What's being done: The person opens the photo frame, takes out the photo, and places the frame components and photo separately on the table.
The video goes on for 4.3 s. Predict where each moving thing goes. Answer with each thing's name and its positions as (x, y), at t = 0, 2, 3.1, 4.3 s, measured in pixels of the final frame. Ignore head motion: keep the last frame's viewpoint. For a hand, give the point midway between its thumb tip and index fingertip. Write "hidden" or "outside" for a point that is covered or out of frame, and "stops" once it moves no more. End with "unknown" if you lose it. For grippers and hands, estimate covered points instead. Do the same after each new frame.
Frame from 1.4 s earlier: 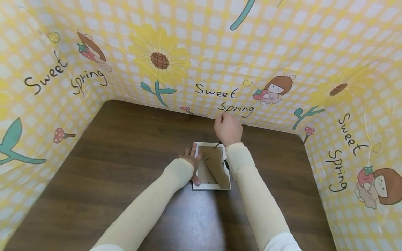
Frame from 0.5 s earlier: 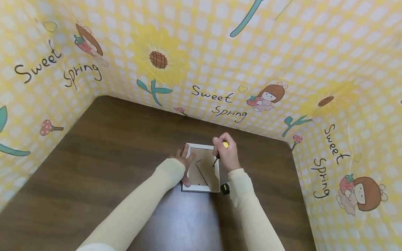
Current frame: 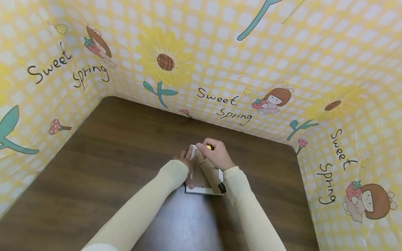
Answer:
black and yellow screwdriver: (208, 149) (192, 156) (215, 148) (226, 153)
right hand: (195, 148) (177, 153) (199, 144) (215, 141)

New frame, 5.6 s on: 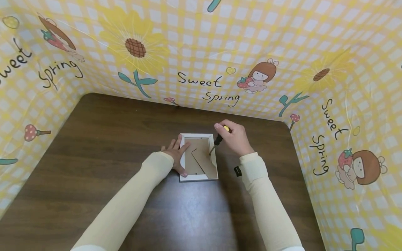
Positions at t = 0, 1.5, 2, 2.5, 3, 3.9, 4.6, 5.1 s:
black and yellow screwdriver: (218, 140) (204, 145) (201, 144) (198, 144) (198, 144) (199, 146) (201, 154) (205, 156)
right hand: (209, 128) (195, 128) (194, 125) (188, 125) (189, 126) (188, 139) (191, 146) (194, 148)

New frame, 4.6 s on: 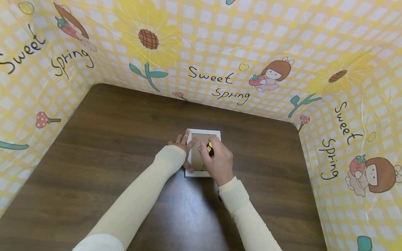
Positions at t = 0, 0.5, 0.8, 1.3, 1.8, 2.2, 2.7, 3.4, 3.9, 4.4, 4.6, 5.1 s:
black and yellow screwdriver: (210, 151) (213, 153) (218, 153) (265, 148) (284, 167) (280, 167) (279, 168) (280, 171) stops
left hand: (188, 153) (190, 153) (189, 153) (187, 153) (188, 154) (188, 153) (188, 154) (188, 154) (186, 152) (185, 157) (185, 159) (185, 161)
right hand: (199, 143) (203, 145) (216, 137) (265, 146) (279, 171) (273, 172) (272, 169) (211, 157) stops

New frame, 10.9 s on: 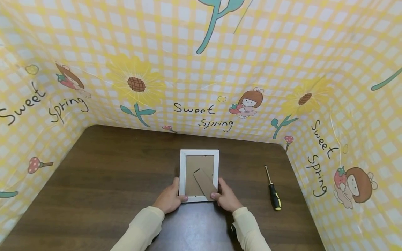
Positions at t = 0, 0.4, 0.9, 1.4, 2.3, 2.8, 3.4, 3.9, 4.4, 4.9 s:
left hand: (178, 190) (178, 189) (178, 187) (178, 186) (178, 184) (178, 182) (179, 182) (180, 183) stops

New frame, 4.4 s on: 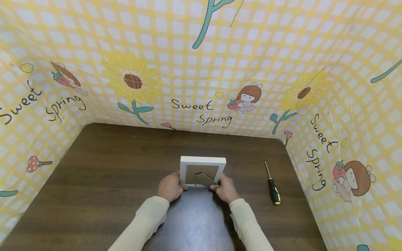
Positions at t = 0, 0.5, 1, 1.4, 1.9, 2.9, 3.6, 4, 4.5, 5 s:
left hand: (180, 181) (181, 182) (181, 184) (181, 184) (181, 185) (182, 191) (183, 195) stops
right hand: (204, 180) (205, 179) (205, 179) (202, 180) (201, 179) (204, 176) (205, 176) (205, 176) (203, 175) (206, 171)

